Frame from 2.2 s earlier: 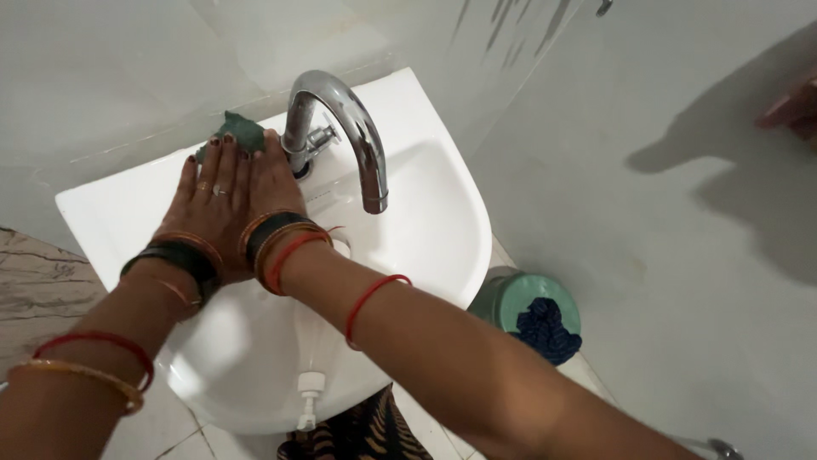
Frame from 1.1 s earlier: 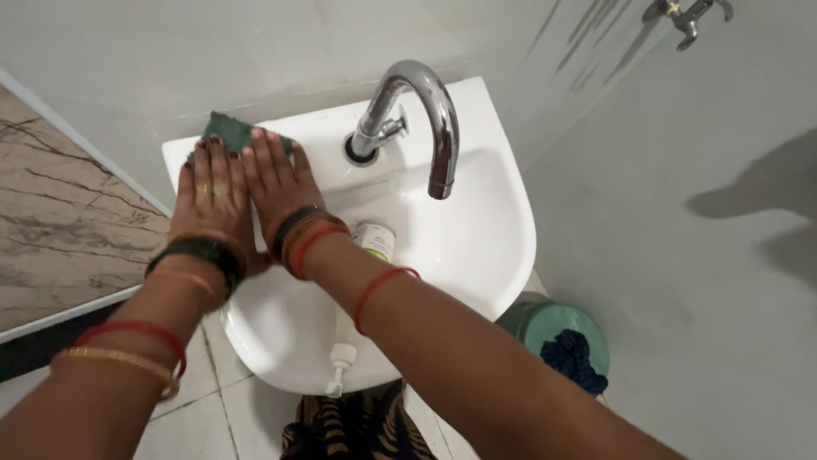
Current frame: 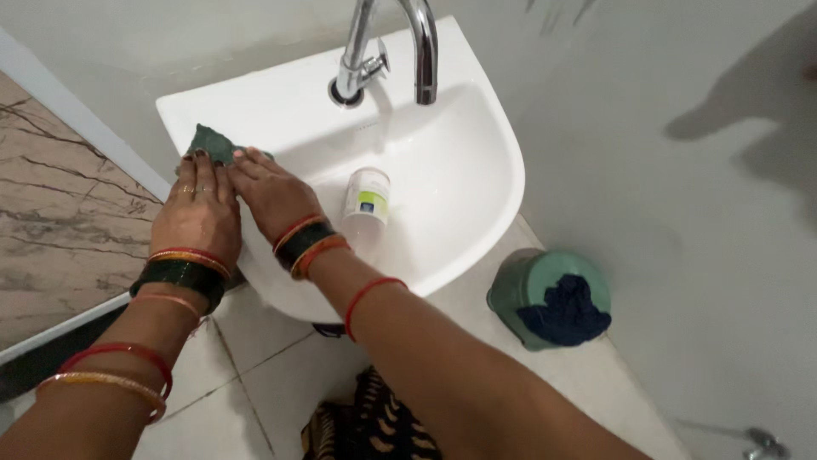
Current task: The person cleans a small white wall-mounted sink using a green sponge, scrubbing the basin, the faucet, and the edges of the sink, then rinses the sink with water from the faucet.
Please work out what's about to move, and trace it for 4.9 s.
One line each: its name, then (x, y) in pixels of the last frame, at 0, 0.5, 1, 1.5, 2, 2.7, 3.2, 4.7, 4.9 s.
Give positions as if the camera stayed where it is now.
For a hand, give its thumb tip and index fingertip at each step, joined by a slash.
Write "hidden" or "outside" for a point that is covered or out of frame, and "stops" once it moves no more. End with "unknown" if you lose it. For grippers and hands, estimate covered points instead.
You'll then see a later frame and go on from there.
green scrub sponge: (217, 151) (281, 233) (283, 238) (285, 244) (259, 180) (271, 189) (356, 242) (353, 248) (375, 233)
left hand: (225, 197)/(215, 162) (288, 261)/(275, 252) (295, 274)/(293, 251) (284, 246)/(277, 228) (251, 204)/(251, 174) (273, 219)/(266, 181) (304, 255)/(302, 236) (342, 265)/(336, 244) (342, 267)/(339, 245)
right hand: (248, 185)/(228, 165) (295, 265)/(299, 263) (297, 275)/(310, 256) (287, 272)/(281, 262) (254, 208)/(257, 185) (268, 218)/(270, 188) (362, 263)/(370, 255) (355, 274)/(351, 251) (379, 265)/(385, 228)

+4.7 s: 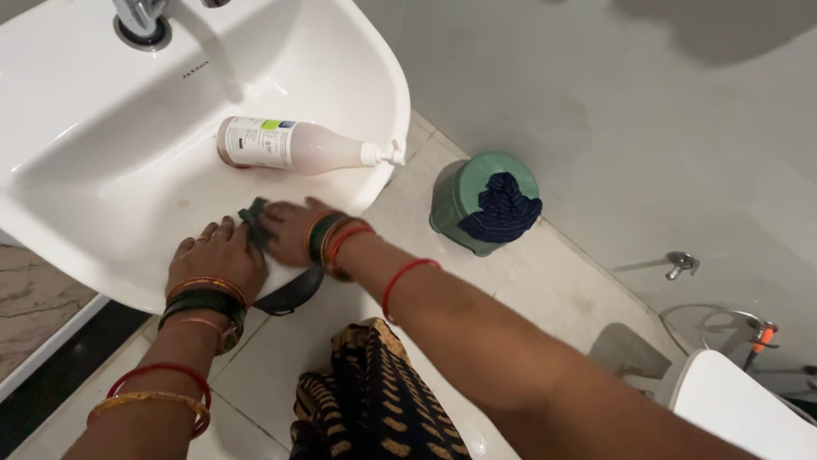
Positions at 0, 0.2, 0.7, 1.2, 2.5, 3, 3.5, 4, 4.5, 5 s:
green scrub sponge: (259, 221) (278, 197) (244, 210) (263, 193) (163, 194) hidden hidden hidden hidden hidden
left hand: (251, 243)/(240, 223) (252, 245)/(243, 223) (253, 241)/(240, 222) (249, 242)/(241, 223) (200, 242)/(170, 200) (196, 238)/(196, 240) (207, 241)/(206, 237) (198, 216)/(187, 207) (168, 185)/(152, 176) (142, 185)/(131, 188)
right hand: (269, 247)/(260, 225) (296, 229)/(290, 187) (260, 242)/(249, 212) (274, 217)/(276, 180) (211, 232)/(180, 198) (230, 260)/(219, 240) (227, 264)/(236, 251) (216, 297)/(233, 302) (223, 215)/(234, 201) (195, 263)/(188, 228)

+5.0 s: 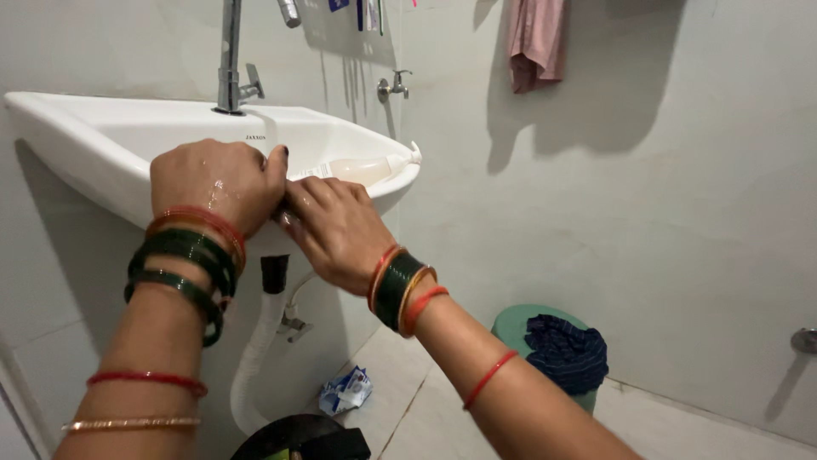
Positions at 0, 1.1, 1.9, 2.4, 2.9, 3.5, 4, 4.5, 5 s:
green scrub sponge: hidden (281, 199) (345, 175) (375, 169) (361, 173) (355, 175) (354, 177) (344, 186) (332, 197)
left hand: (267, 160)/(249, 198) (260, 167)/(234, 193) (342, 171)/(320, 201) (350, 177)/(328, 197) (353, 177)/(330, 200) (349, 182)/(327, 203) (350, 181)/(328, 200) (343, 177)/(325, 199) (342, 182)/(321, 198)
right hand: (296, 215)/(293, 194) (302, 210)/(300, 199) (361, 176)/(354, 170) (385, 170)/(373, 175) (372, 172)/(364, 176) (364, 174)/(358, 178) (360, 170)/(357, 180) (355, 177)/(347, 184) (351, 180)/(336, 176)

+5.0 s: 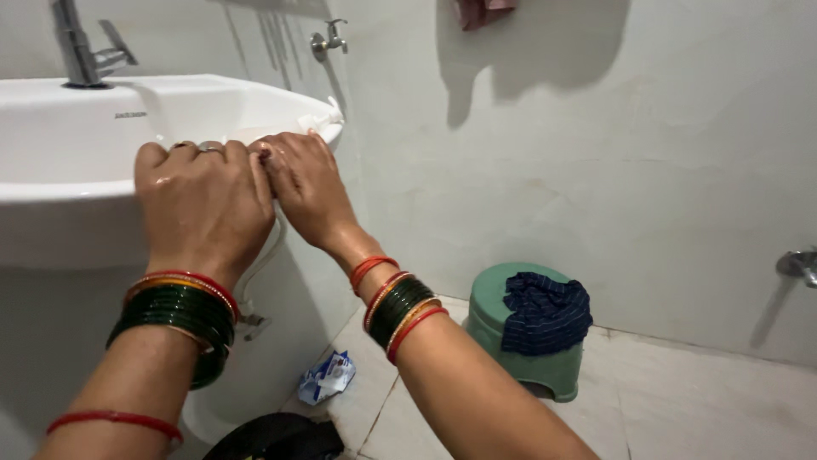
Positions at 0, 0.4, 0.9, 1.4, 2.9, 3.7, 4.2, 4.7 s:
green scrub sponge: (252, 176) (237, 189) hidden hidden outside outside outside outside
left hand: (256, 155)/(238, 179) (199, 144)/(183, 175) (72, 143)/(90, 162) outside/(8, 108) outside outside outside outside
right hand: (269, 153)/(257, 153) (245, 181)/(227, 150) (118, 187)/(103, 146) (36, 173)/(33, 165) outside outside outside outside

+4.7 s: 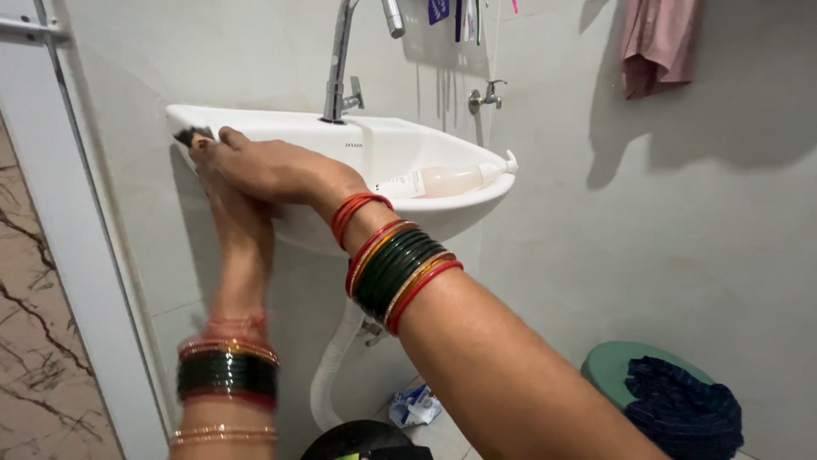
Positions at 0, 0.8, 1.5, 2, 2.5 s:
green scrub sponge: (193, 137) (186, 105) (174, 94) (179, 109) (172, 107)
left hand: (221, 149)/(194, 128) (190, 115)/(191, 104) (180, 102)/(175, 95) (168, 125)/(185, 105) (169, 117)/(173, 114)
right hand: (208, 144)/(228, 129) (204, 120)/(211, 95) (197, 111)/(210, 103) (195, 123)/(191, 110) (177, 125)/(187, 110)

